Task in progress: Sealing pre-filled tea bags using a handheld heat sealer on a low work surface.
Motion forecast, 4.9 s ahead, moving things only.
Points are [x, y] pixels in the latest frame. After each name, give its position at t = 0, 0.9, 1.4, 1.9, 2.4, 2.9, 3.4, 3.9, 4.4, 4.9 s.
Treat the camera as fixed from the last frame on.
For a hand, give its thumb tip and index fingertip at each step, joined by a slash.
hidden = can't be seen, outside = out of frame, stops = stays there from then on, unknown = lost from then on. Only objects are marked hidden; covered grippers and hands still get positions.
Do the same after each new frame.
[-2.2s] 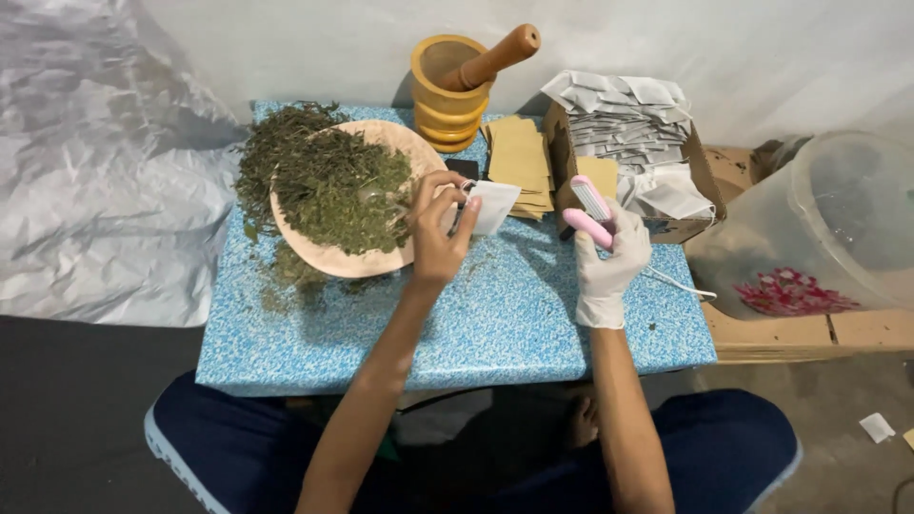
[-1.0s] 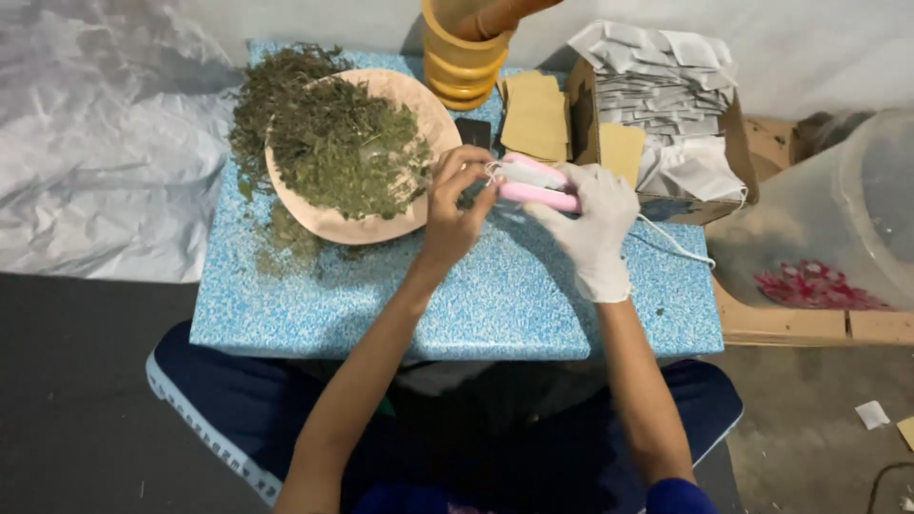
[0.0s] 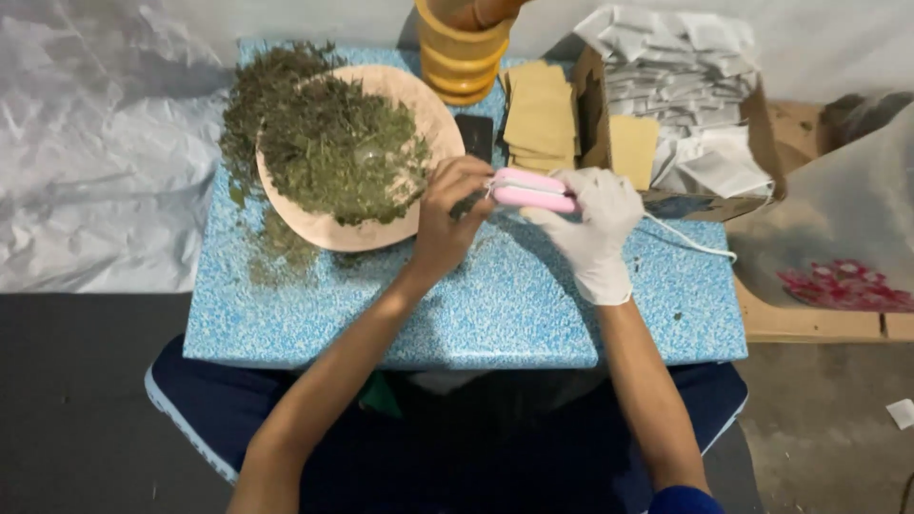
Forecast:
white tea bag: [517, 197] [509, 203] [509, 206] [507, 206] [505, 208] [503, 206] [499, 203] [497, 200] [494, 196] [492, 194]
left hand: [500, 198]/[500, 190] [503, 191]/[503, 190] [508, 197]/[494, 201] [505, 194]/[487, 202] [501, 194]/[483, 199] [504, 194]/[483, 195] [498, 191]/[479, 192] [497, 188]/[476, 192] [494, 188]/[471, 193] [493, 186]/[469, 193]

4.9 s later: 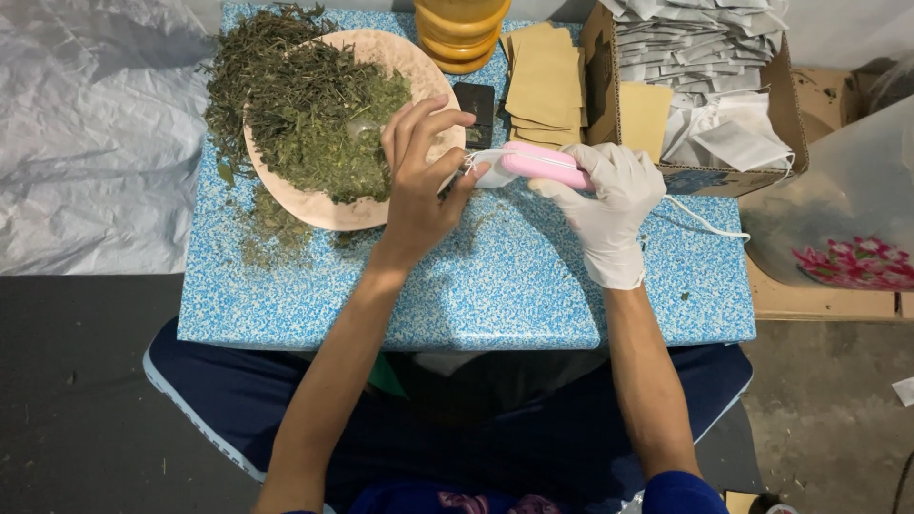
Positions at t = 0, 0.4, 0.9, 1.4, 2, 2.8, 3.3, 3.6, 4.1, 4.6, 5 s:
white tea bag: [493, 170] [492, 168] [490, 163] [486, 160] [472, 151] [507, 171] [509, 177] [509, 179] [504, 188] [503, 192] [503, 196]
pink handheld heat sealer: [547, 166] [550, 165] [552, 160] [559, 158] [578, 149] [538, 169] stops
left hand: [493, 161]/[467, 169] [492, 160]/[466, 167] [485, 156]/[463, 176] [481, 153]/[464, 168] [458, 146]/[462, 146] [490, 167]/[490, 176] [494, 169]/[494, 172] [495, 169]/[497, 171] [498, 172]/[497, 173] [505, 175]/[491, 178] [504, 175]/[487, 182]
right hand: [525, 191]/[562, 163] [529, 184]/[567, 159] [527, 174]/[572, 150] [532, 172]/[575, 149] [554, 164]/[592, 134] [505, 203]/[542, 149] [506, 202]/[543, 158] [508, 199]/[545, 161] stops

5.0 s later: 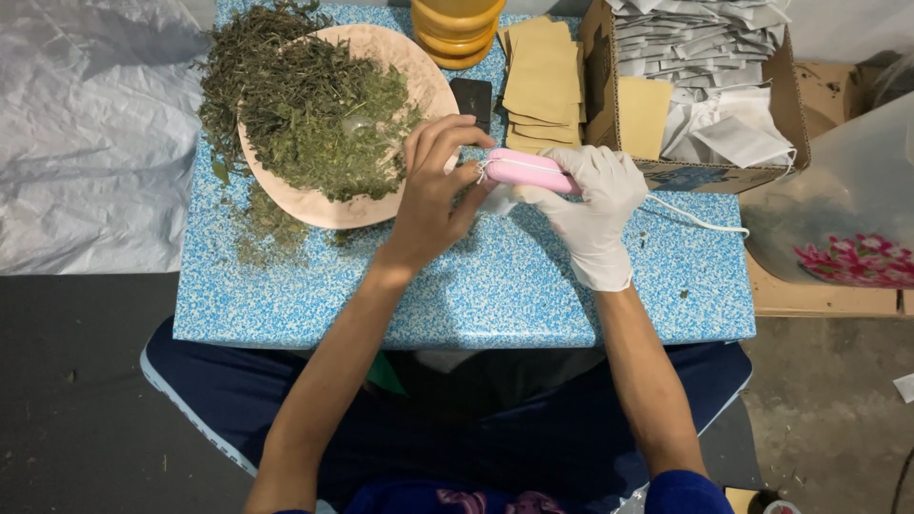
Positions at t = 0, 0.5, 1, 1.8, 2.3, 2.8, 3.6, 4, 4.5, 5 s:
white tea bag: [501, 194] [498, 193] [496, 194] [494, 193] [493, 191] [492, 188] [488, 181] [486, 176] stops
pink handheld heat sealer: [531, 171] [531, 170] [533, 171] [536, 171] [538, 172] [539, 172] [544, 169] [546, 168] [551, 167] [554, 166]
left hand: [502, 174]/[485, 180] [501, 171]/[482, 179] [499, 173]/[482, 178] [498, 171]/[477, 181] [496, 170]/[476, 179] [493, 168]/[472, 179] [486, 164]/[467, 175] [484, 161]/[465, 171] [478, 157]/[459, 166] [477, 156]/[457, 167]
right hand: [504, 192]/[540, 166] [508, 196]/[542, 167] [509, 196]/[542, 166] [512, 194]/[546, 166] [511, 192]/[546, 164] [511, 190]/[547, 165] [519, 191]/[552, 163] [519, 189]/[556, 161] [524, 187]/[561, 161] [527, 186]/[562, 160]

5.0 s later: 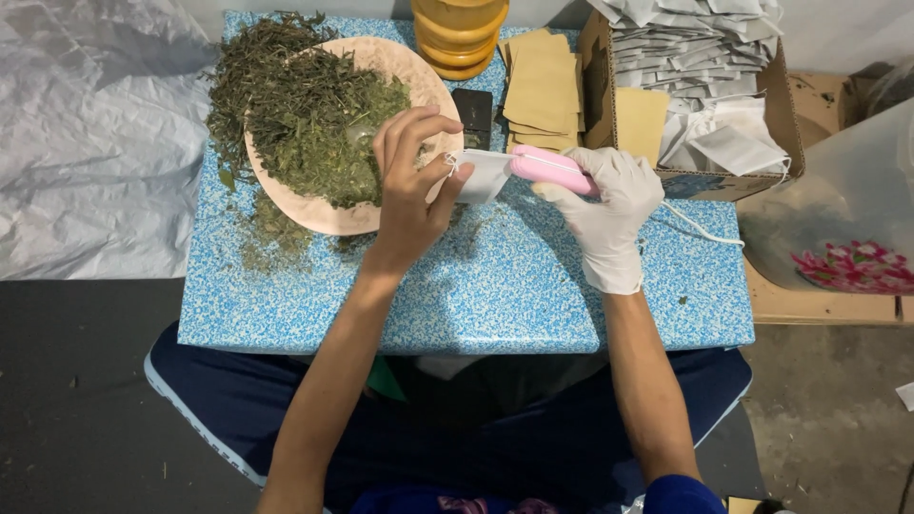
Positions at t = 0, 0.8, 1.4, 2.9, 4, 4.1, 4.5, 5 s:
white tea bag: [483, 174] [468, 162] [488, 174] [500, 192] [495, 194] stops
pink handheld heat sealer: [553, 170] [585, 157] [548, 166] [527, 179] stops
left hand: [476, 159]/[457, 171] [454, 152]/[459, 159] [477, 165]/[476, 180] [496, 179]/[498, 179] [495, 182]/[477, 185] stops
right hand: [526, 189]/[560, 164] [556, 190]/[588, 141] [515, 199]/[554, 142] [503, 204]/[532, 170] [502, 199]/[537, 173] stops

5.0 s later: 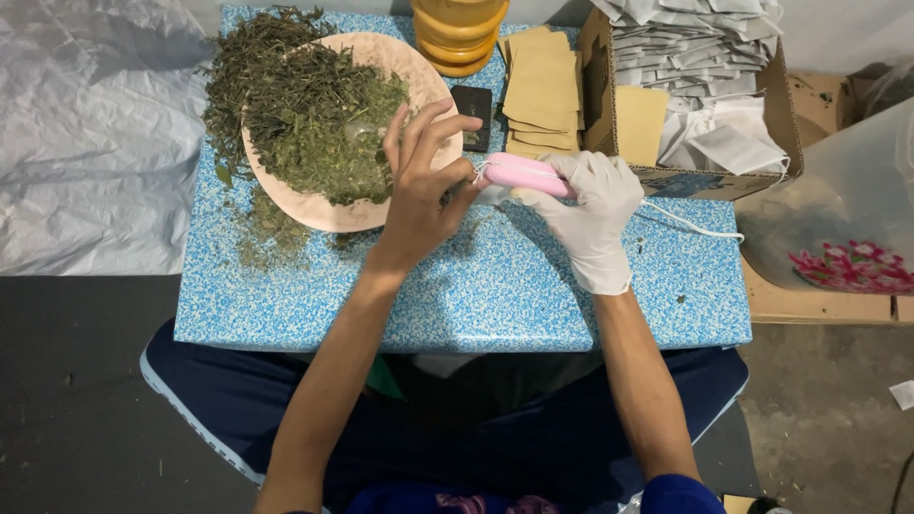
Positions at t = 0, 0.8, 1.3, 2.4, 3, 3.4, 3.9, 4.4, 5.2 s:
white tea bag: [494, 190] [491, 188] [491, 185] [486, 177] [483, 173] [481, 172] [476, 168] [453, 140] [482, 171]
pink handheld heat sealer: [528, 176] [531, 176] [534, 175] [541, 172] [543, 171] [545, 171] [548, 167] [577, 158] [558, 166]
left hand: [496, 175]/[473, 182] [495, 172]/[470, 183] [492, 170]/[469, 181] [488, 165]/[461, 176] [483, 163]/[459, 172] [479, 162]/[455, 173] [473, 158]/[457, 179] [443, 137]/[437, 149] [469, 163]/[451, 178]
right hand: [505, 193]/[540, 169] [506, 194]/[542, 168] [509, 192]/[544, 169] [514, 189]/[549, 166] [519, 188]/[553, 165] [522, 187]/[555, 163] [521, 180]/[560, 156] [548, 171]/[583, 142] [520, 204]/[560, 129]

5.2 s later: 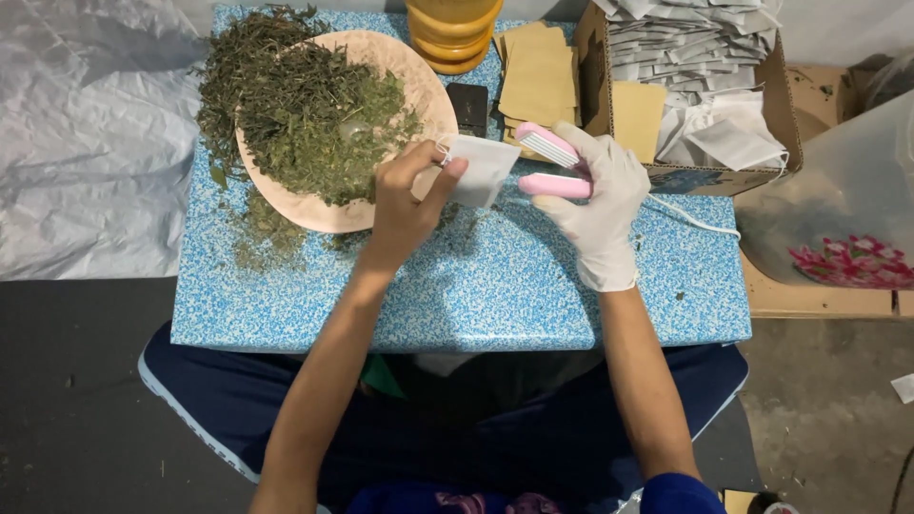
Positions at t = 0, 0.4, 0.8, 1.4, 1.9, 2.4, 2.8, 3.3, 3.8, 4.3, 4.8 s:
white tea bag: [480, 170] [497, 179] [515, 174] [509, 183] [502, 189] [500, 191] [499, 191] [496, 189] stops
pink handheld heat sealer: [556, 164] [541, 166] [535, 172] stops
left hand: [466, 162]/[449, 177] [488, 169]/[478, 194] [496, 179]/[493, 183] [492, 179]/[492, 183] [495, 179]/[492, 183] [494, 182]/[490, 183] [495, 175]/[482, 187] stops
right hand: [517, 203]/[558, 128] [505, 203]/[542, 148] [500, 203]/[539, 163] [503, 202]/[537, 165] [505, 200]/[539, 171] [502, 198]/[538, 173] [503, 198]/[538, 172] [501, 192]/[539, 168] [501, 192]/[543, 166] stops

